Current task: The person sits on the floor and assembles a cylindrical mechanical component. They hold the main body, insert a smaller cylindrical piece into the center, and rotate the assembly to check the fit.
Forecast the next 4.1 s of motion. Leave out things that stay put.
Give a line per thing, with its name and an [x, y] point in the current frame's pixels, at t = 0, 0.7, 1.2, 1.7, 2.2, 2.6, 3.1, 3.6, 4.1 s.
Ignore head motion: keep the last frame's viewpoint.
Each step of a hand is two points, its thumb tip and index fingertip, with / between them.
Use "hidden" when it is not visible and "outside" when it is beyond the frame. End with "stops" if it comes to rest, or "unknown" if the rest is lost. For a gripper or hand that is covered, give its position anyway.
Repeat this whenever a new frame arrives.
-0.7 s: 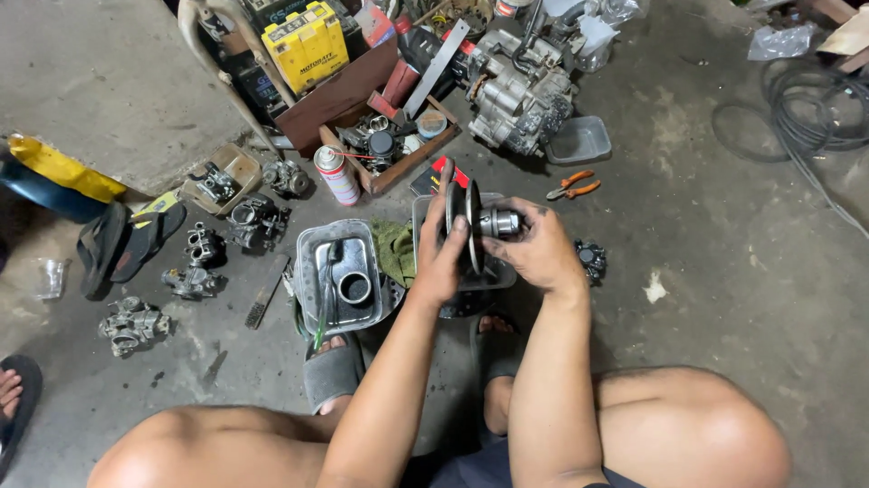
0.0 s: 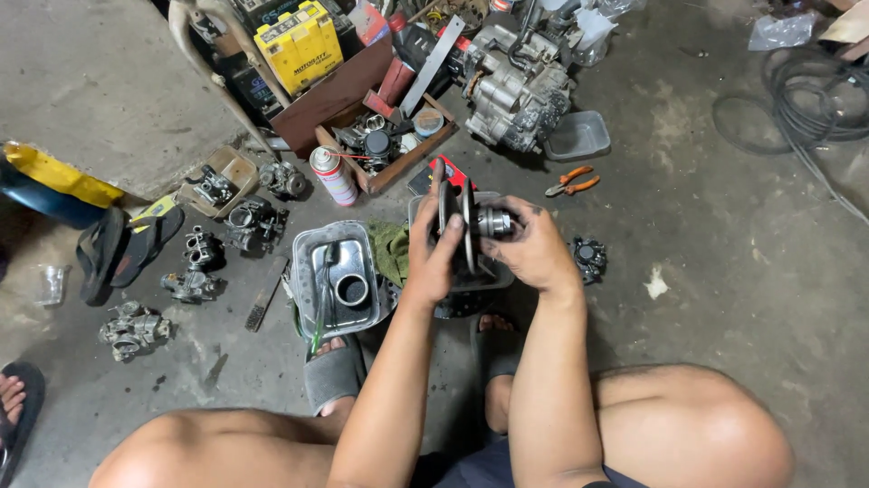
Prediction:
left hand: [463, 219]/[443, 170] [469, 225]/[451, 174] [411, 199]/[448, 185] [448, 224]/[440, 174] [464, 238]/[433, 173] [487, 253]/[437, 176] stops
right hand: [471, 252]/[478, 215] [478, 257]/[484, 219] [470, 260]/[477, 212] [476, 252]/[488, 215] [482, 252]/[487, 210] [485, 234]/[484, 219] stops

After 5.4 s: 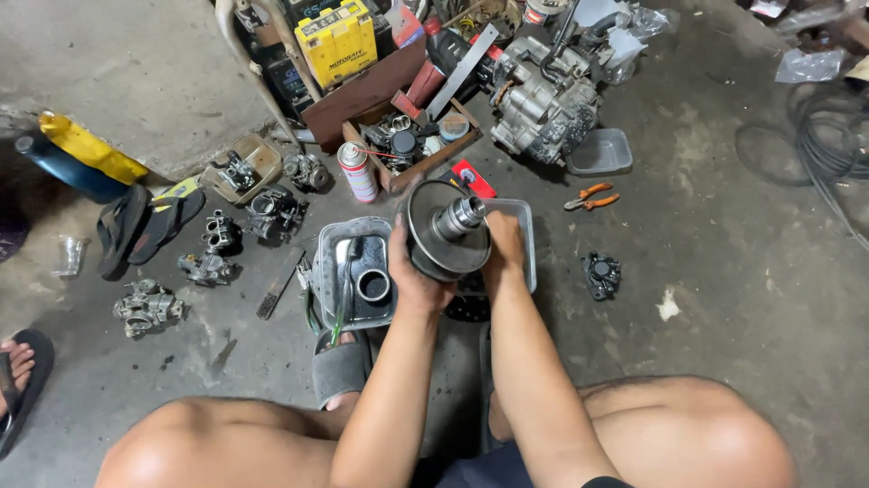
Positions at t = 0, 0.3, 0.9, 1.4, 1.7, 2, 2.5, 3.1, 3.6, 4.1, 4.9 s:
metal pulley assembly with cylindrical hub: [447, 230] [447, 231] [385, 215] [299, 225] [289, 225] [272, 225] [234, 240] [287, 231] [379, 222] [394, 211] [319, 217]
left hand: [391, 209]/[420, 191] [387, 217]/[426, 201] [320, 206]/[359, 182] [225, 225]/[281, 186] [213, 225]/[269, 190] [196, 234]/[248, 199] [156, 247]/[215, 211] [215, 230]/[270, 198] [318, 213]/[363, 189] [328, 201]/[367, 187] [250, 222]/[274, 222]
right hand: [480, 230]/[481, 232] [481, 230]/[483, 230] [456, 211]/[452, 202] [407, 206]/[399, 204] [387, 205]/[389, 211] [351, 233]/[367, 223] [355, 233]/[367, 217] [360, 213]/[350, 204] [410, 180]/[415, 174] [427, 191]/[424, 181] [342, 201]/[341, 185]

